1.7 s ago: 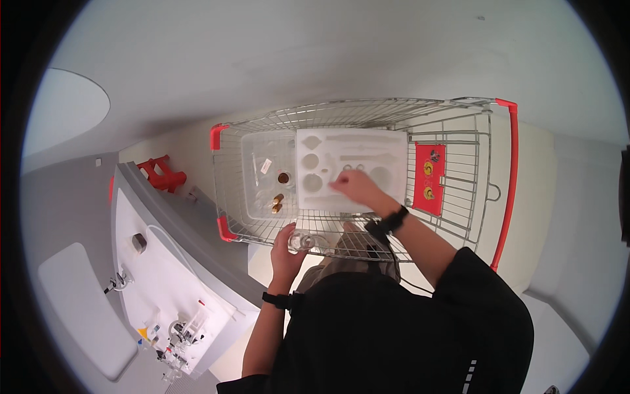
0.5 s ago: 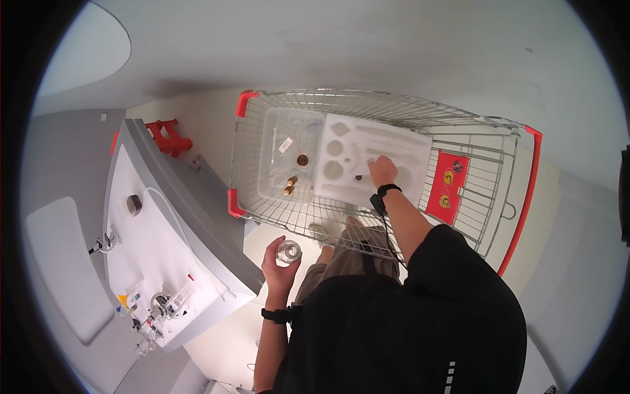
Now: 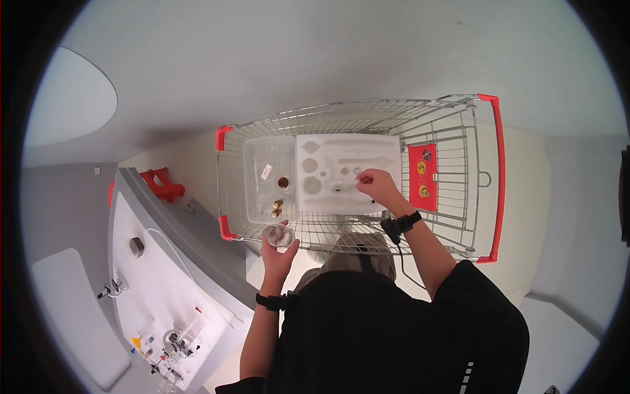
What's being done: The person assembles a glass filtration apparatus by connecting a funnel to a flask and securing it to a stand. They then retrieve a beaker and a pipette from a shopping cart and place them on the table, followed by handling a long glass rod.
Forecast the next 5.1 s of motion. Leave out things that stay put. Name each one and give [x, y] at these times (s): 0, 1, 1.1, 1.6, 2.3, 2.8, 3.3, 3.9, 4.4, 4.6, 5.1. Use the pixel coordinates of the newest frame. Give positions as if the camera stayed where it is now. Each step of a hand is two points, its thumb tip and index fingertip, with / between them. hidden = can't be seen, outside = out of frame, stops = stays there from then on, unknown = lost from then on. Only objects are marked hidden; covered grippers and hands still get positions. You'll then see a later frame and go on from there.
clear glass bottle: [280, 236] [247, 333] [239, 333] [206, 338] [225, 345] [220, 346] [223, 347] [221, 344] [216, 362] [225, 382] outside
small clear dropper bottle with white cap: [348, 185] [244, 316] [235, 315] [198, 313] [213, 321] [209, 322] [212, 322] [208, 318] [202, 341] [208, 369] outside
small white-capped dropper bottle with orange band: hidden hidden hidden hidden hidden hidden hidden hidden [281, 188] [239, 239] [224, 359]
left hand: [298, 242]/[284, 227] [268, 346]/[258, 329] [262, 345]/[249, 326] [238, 342]/[217, 316] [254, 344]/[231, 323] [248, 346]/[227, 325] [252, 346]/[229, 325] [248, 343]/[225, 321] [240, 362]/[217, 342] [243, 383]/[222, 368] outside
right hand: [358, 185]/[360, 181] [289, 291]/[283, 275] [321, 257]/[321, 239] [363, 182]/[367, 179] [357, 171]/[362, 172] [372, 171]/[374, 169] [359, 171]/[363, 172] [365, 170]/[373, 170] [308, 173]/[308, 169] [258, 221]/[256, 217] [222, 348]/[218, 346]

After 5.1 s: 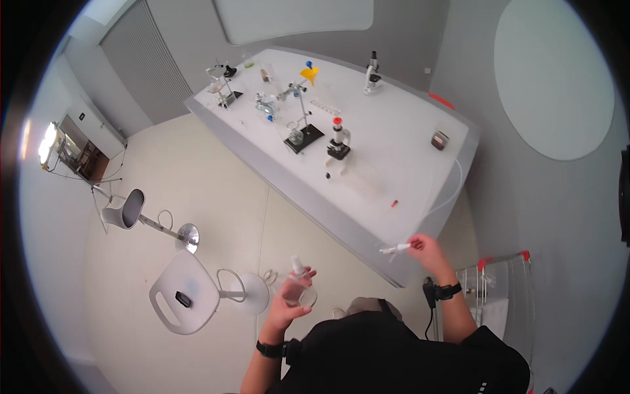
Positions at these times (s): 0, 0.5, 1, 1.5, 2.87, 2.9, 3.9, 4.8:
clear glass bottle: [290, 290] [204, 222] [160, 178] [153, 126] [197, 78] [198, 78] [203, 82] [219, 105]
small clear dropper bottle with white cap: [299, 269] [219, 225] [170, 190] [165, 137] [209, 97] [210, 98] hidden [287, 93]
small white-capped dropper bottle with orange band: [396, 249] [289, 215] [231, 165] [226, 135] [280, 92] stops
left hand: [312, 310]/[310, 283] [225, 243]/[225, 229] [174, 194]/[174, 189] [162, 141]/[166, 136] [190, 92]/[200, 91] [191, 92]/[201, 91] [200, 95]/[207, 93] [202, 116]/[210, 113]
right hand: [409, 249]/[410, 244] [291, 209]/[293, 205] [229, 162]/[231, 160] [225, 131]/[228, 130] [211, 92]/[213, 91] [209, 92]/[211, 91] [295, 96]/[297, 97] [216, 113]/[225, 112]

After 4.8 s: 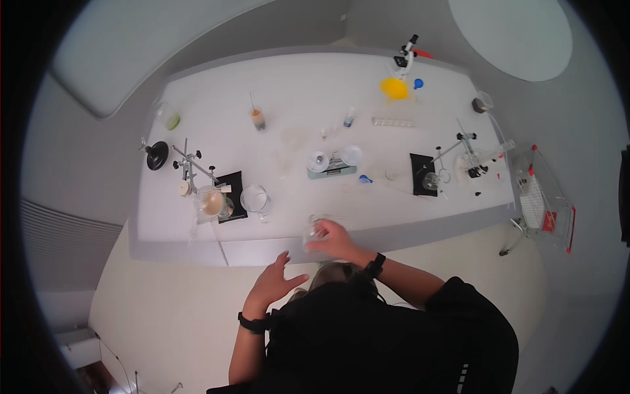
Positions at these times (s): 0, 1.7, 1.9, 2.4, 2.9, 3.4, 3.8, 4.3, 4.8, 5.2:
clear glass bottle: [315, 232] [388, 200] stops
left hand: [304, 276]/[288, 256] [273, 287]/[269, 283] [285, 258]/[266, 248] [299, 258]/[266, 245] [300, 259]/[268, 246] [298, 257]/[272, 243] [267, 259]/[260, 248] [251, 265]/[252, 250] stops
right hand: [310, 245]/[314, 230] [413, 242]/[419, 235] [414, 229]/[427, 215] [416, 231]/[430, 213] [416, 231]/[430, 213] [420, 230]/[432, 214] [404, 241]/[413, 230] [380, 243]/[402, 235] [380, 246]/[394, 236] [406, 234]/[407, 233]

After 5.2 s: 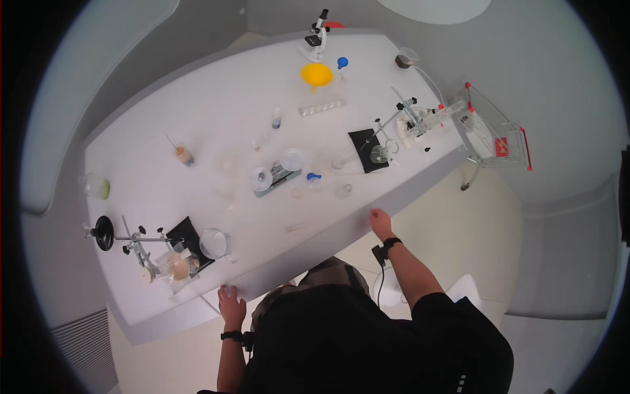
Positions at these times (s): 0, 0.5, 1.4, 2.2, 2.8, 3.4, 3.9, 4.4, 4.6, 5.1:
translucent plastic measuring cylinder: [224, 196] [224, 196] [224, 196] [224, 196] [224, 196] [224, 196] [224, 196] [224, 196] [224, 196] [212, 199]
left hand: [241, 301]/[233, 288] [244, 284]/[224, 292] [243, 284]/[222, 292] [247, 283]/[225, 292] [246, 283]/[224, 292] [243, 285]/[222, 293] [245, 284]/[224, 292] [270, 270]/[259, 280] [254, 224]/[237, 227] [219, 197]/[211, 196]
right hand: [370, 213]/[371, 211] [395, 155]/[397, 151] [389, 148]/[390, 147] [352, 190]/[351, 187] [363, 180]/[363, 176] [385, 150]/[387, 147] [392, 147]/[393, 146] [371, 212]/[374, 211] stops

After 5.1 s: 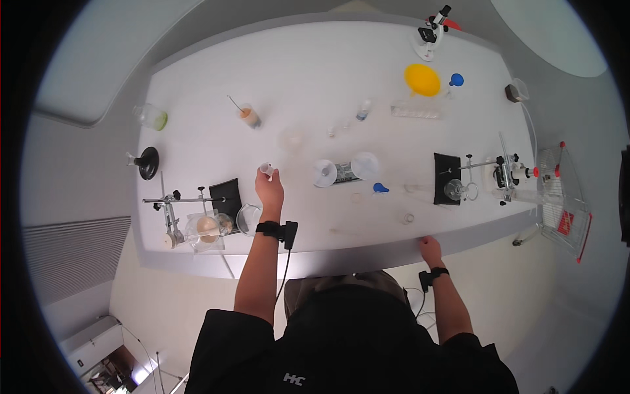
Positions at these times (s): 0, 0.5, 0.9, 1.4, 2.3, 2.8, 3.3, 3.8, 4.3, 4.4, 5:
left hand: [276, 171]/[269, 166] [282, 180]/[260, 176] [327, 244]/[324, 233] [372, 266]/[363, 257] [520, 230]/[518, 224] [539, 225]/[537, 221] [566, 213]/[565, 211] [549, 208]/[546, 205] stops
right hand: [420, 242]/[423, 243] [411, 246]/[414, 247] [412, 253]/[412, 251] [446, 312]/[444, 312] [469, 318]/[465, 319] [493, 306]/[491, 307] [571, 275]/[571, 274] [572, 262]/[576, 264] stops

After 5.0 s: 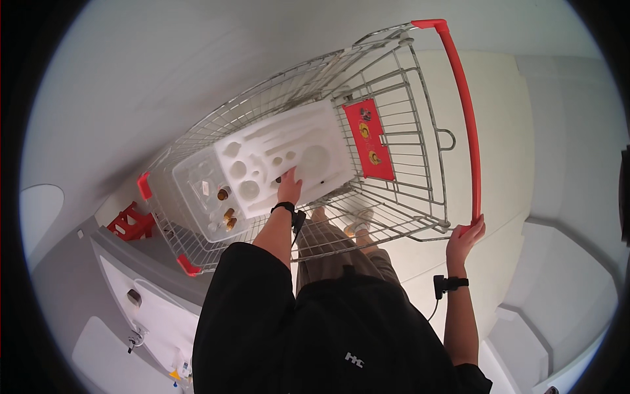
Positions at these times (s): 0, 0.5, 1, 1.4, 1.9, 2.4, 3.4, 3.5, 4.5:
clear plastic beaker: hidden hidden hidden [291, 171] [250, 209] [234, 335] [276, 364] [279, 364] [311, 365]
left hand: [300, 181]/[294, 167] [300, 180]/[299, 166] [300, 177]/[299, 169] [289, 181]/[282, 174] [235, 217]/[240, 220] [239, 356]/[238, 345] [285, 377]/[288, 374] [288, 378]/[290, 375] [314, 379]/[314, 375]
right hand: [462, 227]/[484, 215] [463, 226]/[485, 213] [462, 226]/[485, 213] [461, 225]/[484, 214] [459, 221]/[482, 209] [449, 225]/[461, 208] [322, 188]/[316, 185] [318, 189]/[311, 187] [309, 186]/[309, 186]

